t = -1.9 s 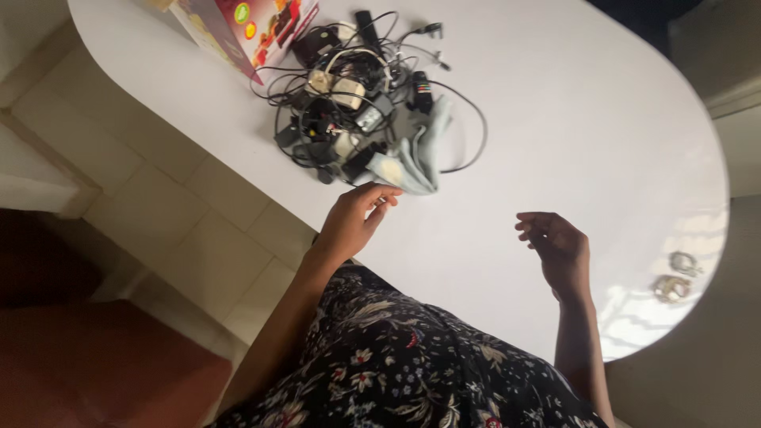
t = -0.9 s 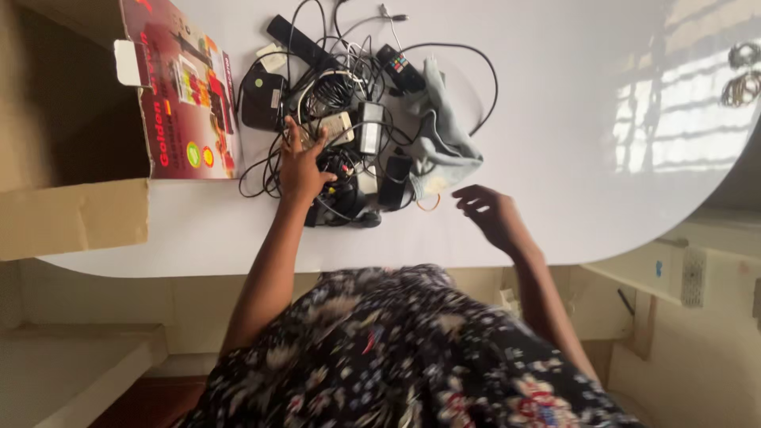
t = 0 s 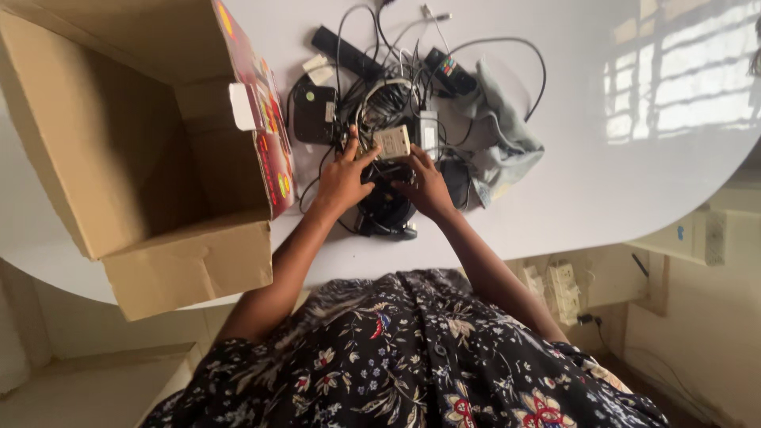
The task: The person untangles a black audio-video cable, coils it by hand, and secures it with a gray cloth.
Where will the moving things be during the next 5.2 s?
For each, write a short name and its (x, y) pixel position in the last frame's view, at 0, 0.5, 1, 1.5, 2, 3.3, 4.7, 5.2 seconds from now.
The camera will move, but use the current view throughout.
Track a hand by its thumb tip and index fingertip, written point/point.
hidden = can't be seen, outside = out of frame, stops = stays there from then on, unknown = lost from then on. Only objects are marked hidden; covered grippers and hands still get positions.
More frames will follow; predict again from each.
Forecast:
black audio-video cable with colored plugs: (384, 187) (384, 187) (384, 187) (384, 187) (384, 187) (384, 187) (394, 151) (446, 182)
black power cord with plug: (438, 152) (444, 167) (588, 131) (538, 189) (521, 195) (483, 148) (475, 183) (475, 183)
left hand: (371, 187)/(380, 145) (380, 190)/(380, 138) (384, 182)/(384, 131) (413, 184)/(395, 143) (430, 194)/(450, 145) (311, 235)/(315, 227) (339, 215)/(338, 200) (444, 189)/(437, 169)
right hand: (394, 187)/(399, 159) (417, 186)/(425, 161) (662, 120)/(650, 115) (537, 159)/(535, 145) (534, 167)/(532, 151) (538, 90)/(527, 87) (403, 157)/(401, 157) (473, 176)/(476, 176)

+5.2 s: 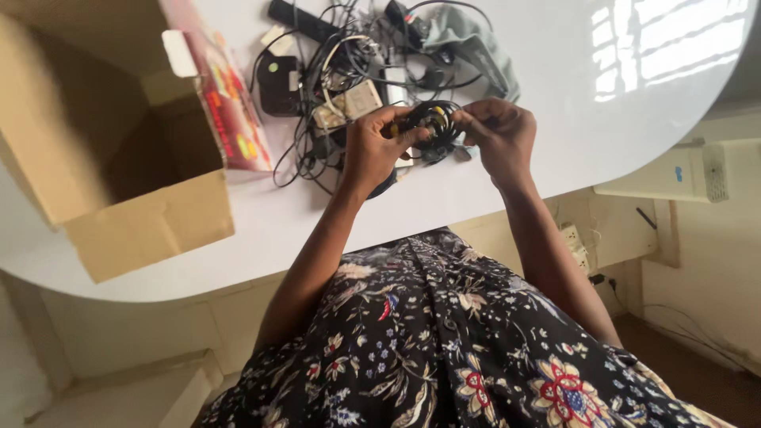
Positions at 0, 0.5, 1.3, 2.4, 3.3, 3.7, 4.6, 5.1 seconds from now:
black audio-video cable with colored plugs: (433, 128) (511, 85) (524, 139) (431, 125) (397, 149) (377, 105) (387, 114) (422, 110)
left hand: (428, 130)/(420, 113) (421, 131)/(417, 118) (514, 167)/(498, 155) (417, 119)/(428, 73) (365, 123)/(372, 110) (320, 100)/(324, 97) (340, 137)/(354, 131) (368, 144)/(378, 138)
right hand: (457, 116)/(461, 117) (563, 74)/(559, 74) (562, 102)/(557, 109) (431, 84)/(438, 93) (393, 180)/(381, 108) (435, 118)/(426, 76) (474, 108)/(481, 86) (453, 92)/(446, 86)

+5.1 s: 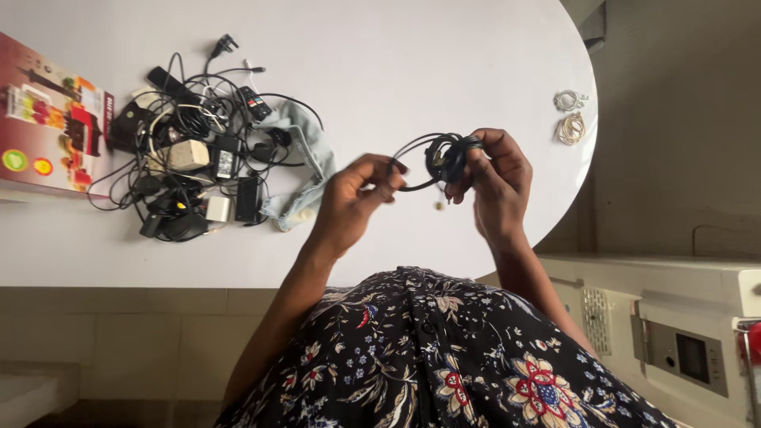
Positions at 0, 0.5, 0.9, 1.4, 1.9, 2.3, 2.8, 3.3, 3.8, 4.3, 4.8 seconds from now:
black audio-video cable with colored plugs: (444, 158) (530, 140) (474, 137) (582, 130) (422, 158) (406, 165) (353, 135) (395, 151) (367, 188) (392, 156) (398, 177)
left hand: (396, 174)/(402, 173) (389, 171)/(397, 164) (455, 166)/(474, 144) (315, 137)/(319, 130) (410, 161)/(405, 149) (387, 162)/(379, 142) (331, 155)/(318, 132) (352, 159)/(342, 151) (308, 173)/(302, 158) (251, 179)/(251, 174) (391, 190)/(387, 154)
right hand: (474, 148)/(468, 143) (548, 149)/(534, 166) (508, 174)/(490, 163) (599, 132)/(597, 126) (453, 142)/(455, 122) (416, 173)/(425, 142) (479, 178)/(475, 150) (491, 143)/(490, 138) (454, 207)/(439, 217) (559, 106)/(552, 142) (457, 168)/(450, 182)

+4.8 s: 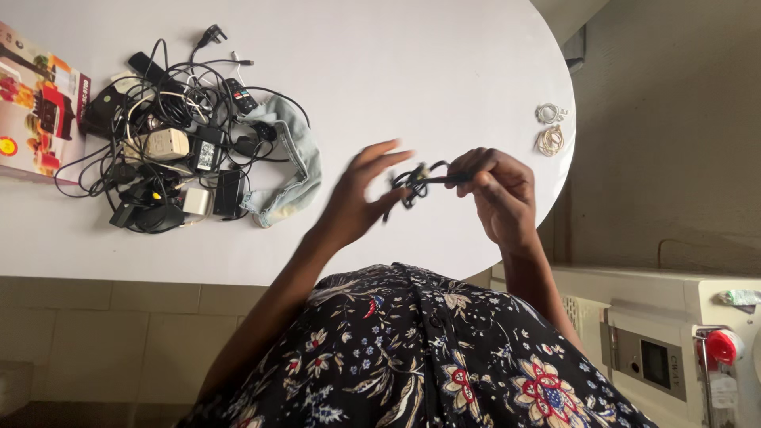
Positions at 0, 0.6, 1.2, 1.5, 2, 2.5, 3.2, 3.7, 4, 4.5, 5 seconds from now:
black audio-video cable with colored plugs: (420, 182) (433, 169) (407, 163) (431, 164) (426, 173) (392, 179) (438, 169) (429, 164) (431, 187) (487, 183) (473, 205)
left hand: (406, 194)/(405, 158) (434, 168)/(431, 147) (404, 165)/(399, 140) (398, 171)/(392, 139) (392, 185)/(397, 159) (351, 147)/(340, 132) (426, 182)/(414, 159) (378, 166)/(366, 147) (346, 147)/(346, 146) (368, 186)/(368, 181) (316, 225)/(315, 238)
right hand: (481, 176)/(472, 190) (447, 191)/(462, 163) (427, 181)/(428, 143) (455, 153)/(454, 157) (550, 127)/(527, 140) (490, 211)/(479, 214) (424, 192)/(427, 142) (526, 149)/(530, 141) (542, 145)/(542, 138) (665, 145)/(656, 136) (644, 123)/(643, 126)

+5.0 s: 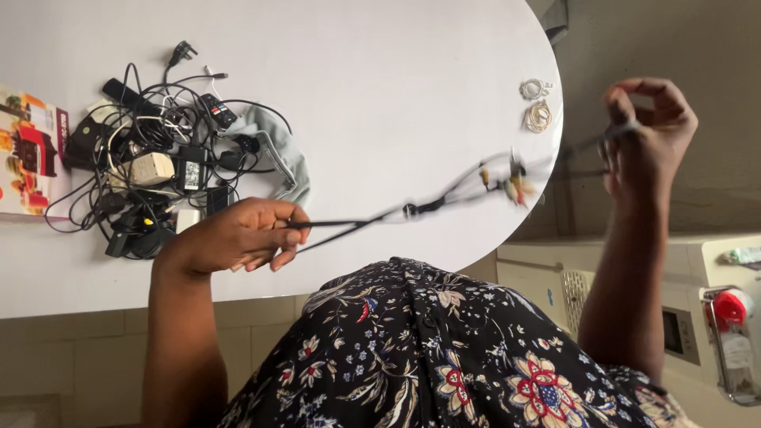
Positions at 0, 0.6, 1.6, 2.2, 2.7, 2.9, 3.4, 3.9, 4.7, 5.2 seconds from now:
black audio-video cable with colored plugs: (452, 196) (413, 141) (455, 107) (468, 169) (437, 180) (410, 207) (400, 183) (400, 151) (403, 177) (340, 154)
left hand: (296, 236)/(298, 248) (244, 151)/(252, 108) (446, 150)/(426, 58) (442, 172)/(441, 99) (448, 194)/(442, 161) (431, 186)/(439, 152) (382, 175)/(381, 157) (366, 134)/(364, 131) (381, 139)/(380, 140) (267, 153)/(274, 158)
right hand: (616, 93)/(615, 96) (600, 125)/(577, 87) (483, 133)/(487, 27) (501, 145)/(470, 170) (466, 162)/(463, 175) (439, 178)/(440, 204) (477, 200)/(465, 195) (586, 96)/(565, 125) (410, 151)/(402, 136) (632, 94)/(615, 91)

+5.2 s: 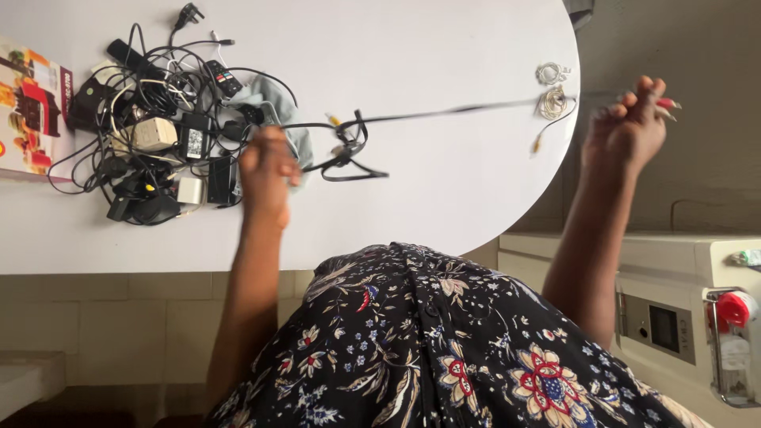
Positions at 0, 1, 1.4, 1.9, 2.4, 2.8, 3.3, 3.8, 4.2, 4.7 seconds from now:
black audio-video cable with colored plugs: (354, 137) (454, 158) (467, 131) (440, 132) (448, 138) (434, 141) (430, 145) (374, 141) (379, 154) (420, 144)
left hand: (279, 133)/(287, 138) (413, 191)/(422, 188) (396, 205)/(401, 206) (295, 179)/(323, 162) (320, 154)/(308, 134) (427, 155)/(417, 146) (366, 184)/(369, 189) (263, 129)/(267, 131) (340, 118)/(349, 113) (355, 136)/(345, 115)
right hand: (666, 87)/(648, 82) (472, 124)/(479, 118) (496, 78)/(499, 72) (457, 116)/(462, 106) (476, 125)/(466, 137) (454, 131)/(448, 138) (511, 102)/(500, 102) (528, 146)/(513, 135) (441, 169)/(439, 142) (439, 139)/(444, 131)

